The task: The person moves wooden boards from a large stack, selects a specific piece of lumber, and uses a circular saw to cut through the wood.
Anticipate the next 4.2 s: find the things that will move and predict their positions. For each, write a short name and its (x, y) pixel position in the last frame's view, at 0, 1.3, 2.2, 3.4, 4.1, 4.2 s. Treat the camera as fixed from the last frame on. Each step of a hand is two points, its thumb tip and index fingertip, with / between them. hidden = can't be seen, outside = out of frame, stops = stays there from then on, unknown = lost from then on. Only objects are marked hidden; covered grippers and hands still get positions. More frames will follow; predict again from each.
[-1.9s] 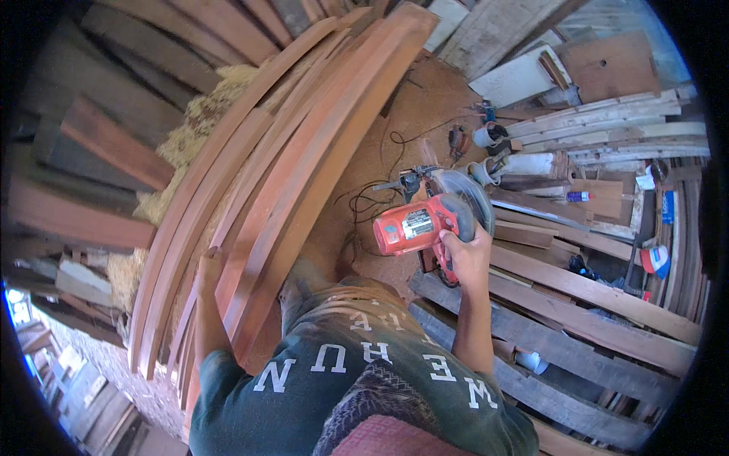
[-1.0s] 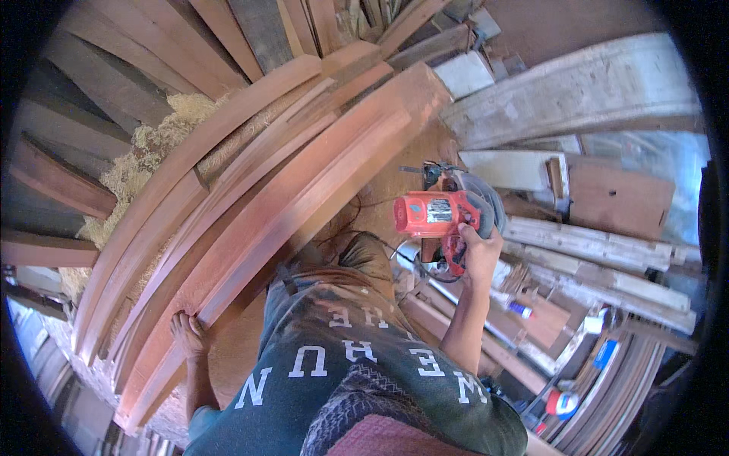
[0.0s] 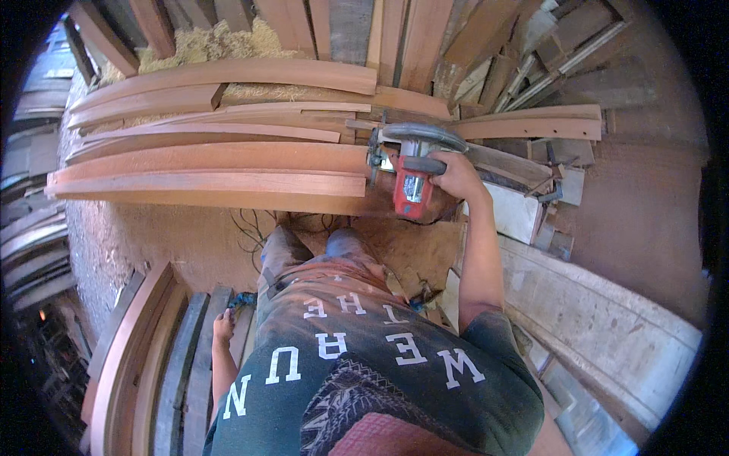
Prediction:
long grooved wooden beam: (216, 188) (216, 188) (171, 179) (155, 190) (157, 151) (155, 150)
left hand: (228, 307)/(232, 313) (213, 274)/(221, 284) (88, 184)/(101, 190) (91, 192)/(97, 189) (99, 227)/(111, 213) (100, 228)/(112, 214)
right hand: (433, 180)/(427, 160) (282, 172)/(285, 157) (149, 200)/(160, 200) (162, 197)/(182, 195) unknown

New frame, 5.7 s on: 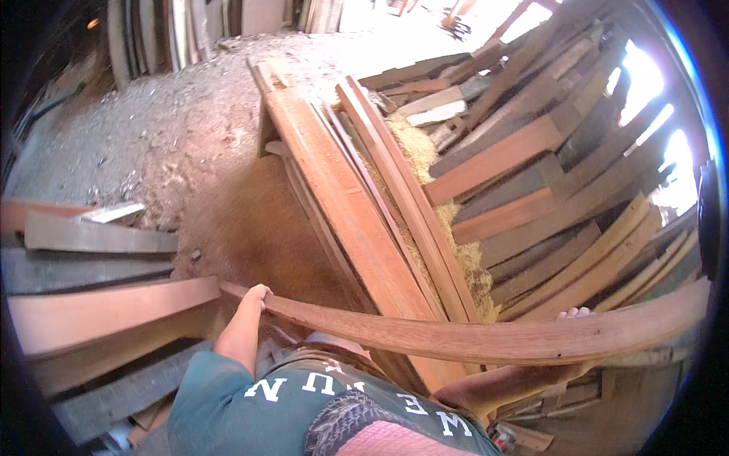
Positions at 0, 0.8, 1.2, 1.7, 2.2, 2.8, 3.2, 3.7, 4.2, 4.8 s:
long grooved wooden beam: (439, 339) (258, 339) hidden hidden (81, 411) (173, 181) stops
left hand: (268, 288)/(270, 289) (208, 394)/(214, 391) (92, 436)/(92, 435) unknown

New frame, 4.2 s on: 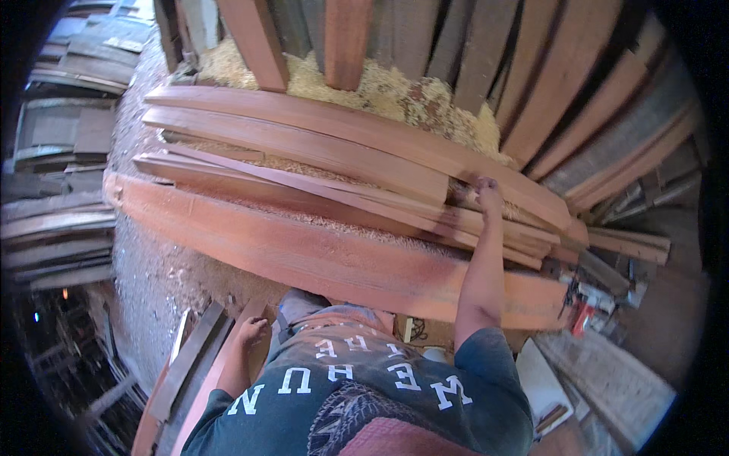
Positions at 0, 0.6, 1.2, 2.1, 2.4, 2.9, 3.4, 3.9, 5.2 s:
short reddish wooden board: (254, 41) (254, 41) (254, 41) outside (123, 40) (148, 183) (179, 212) (150, 208) (157, 220)
left hand: (266, 320)/(264, 319) (229, 272)/(223, 269) (236, 189)/(237, 179) (172, 148)/(169, 133) (168, 112)/(167, 93) (159, 193)/(166, 194) (179, 217)/(178, 225) (147, 208)/(149, 212) (182, 251)/(190, 253)
right hand: (482, 178)/(478, 178) (422, 143)/(420, 145) (272, 6)/outside (154, 12)/outside (57, 80)/(82, 61) (169, 227)/(157, 190) (229, 253)/(229, 231) (189, 234)/(189, 215) (214, 240)/(215, 210)

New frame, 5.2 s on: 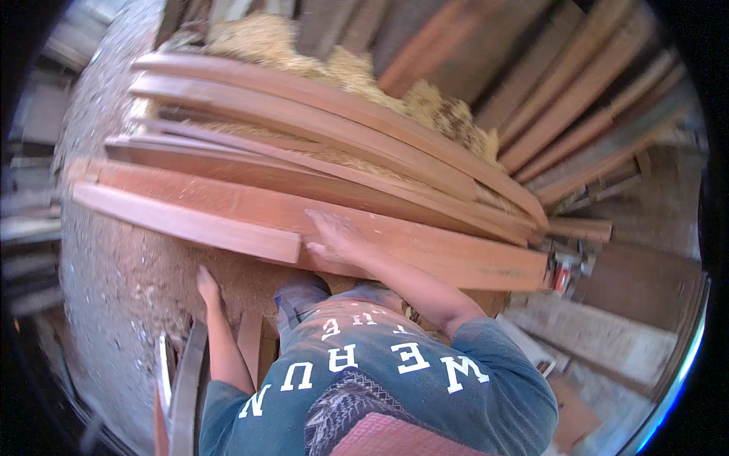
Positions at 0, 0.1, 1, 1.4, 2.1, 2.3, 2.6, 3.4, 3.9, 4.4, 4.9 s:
red circular saw: (564, 271) (564, 271) (564, 271) (562, 272) (562, 271) (569, 273) (538, 276) (380, 305) (351, 296) (348, 291) (346, 291)
left hand: (202, 265)/(208, 266) (266, 289)/(267, 299) (600, 370)/(606, 365) (514, 257)/(518, 245) (422, 310)/(410, 306) (427, 307)/(414, 303) (420, 320)/(401, 316) (317, 277)/(316, 275) (294, 277)/(294, 277) stops
right hand: (313, 245)/(311, 210) (361, 248)/(364, 218) (499, 304)/(501, 296) (572, 275)/(579, 266) (569, 274)/(566, 267) (570, 274)/(567, 262) (543, 282)/(540, 271) (394, 308)/(387, 292) (358, 305)/(355, 289) stops

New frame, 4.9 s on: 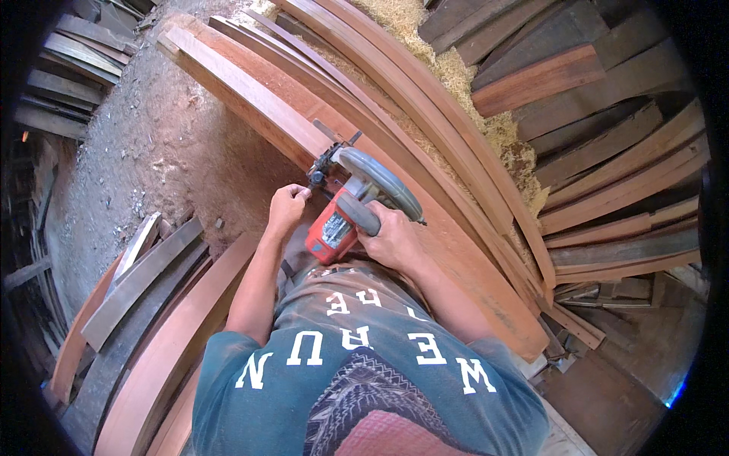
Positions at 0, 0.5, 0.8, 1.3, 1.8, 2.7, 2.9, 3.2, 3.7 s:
red circular saw: (353, 205) (367, 206) (367, 210) (369, 210) (370, 206) (357, 203) (352, 198) (345, 193) (319, 165)
left hand: (306, 190)/(307, 193) (304, 188)/(305, 191) (302, 187)/(302, 190) (299, 182)/(300, 186) (296, 179)/(296, 182) (290, 173)/(289, 175) (287, 171)/(287, 172) (285, 168)/(284, 170) (278, 156)/(277, 159)
right hand: (360, 228)/(363, 215) (361, 225)/(361, 212) (358, 224)/(358, 211) (355, 223)/(353, 206) (352, 221)/(351, 205) (344, 216)/(345, 200) (341, 213)/(342, 198) (338, 210)/(339, 195) (329, 195)/(328, 178)

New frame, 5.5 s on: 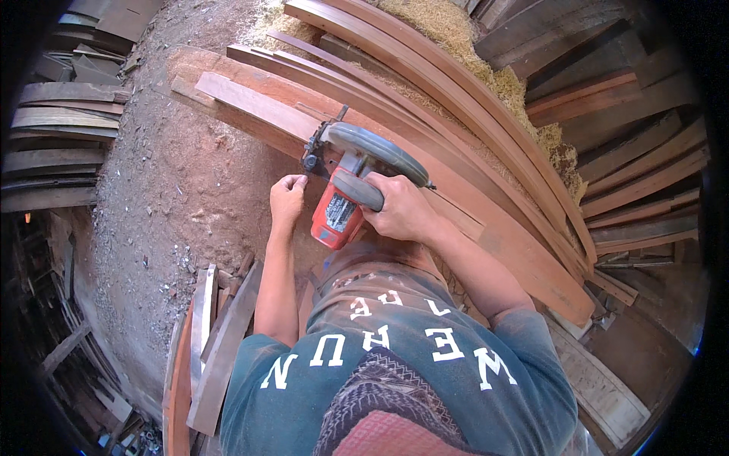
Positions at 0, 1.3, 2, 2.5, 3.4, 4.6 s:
red circular saw: (355, 182) (344, 172) (321, 156) (310, 150) (283, 138) (255, 122)
left hand: (302, 177)/(303, 179) (298, 172)/(299, 174) (284, 161)/(286, 164) (273, 158)/(276, 160) (257, 151)/(261, 154) (238, 142)/(241, 144)
right hand: (366, 207)/(363, 190) (353, 195)/(351, 181) (333, 179)/(332, 169) (318, 177)/(318, 161) (292, 165)/(292, 152) (260, 148)/(262, 138)

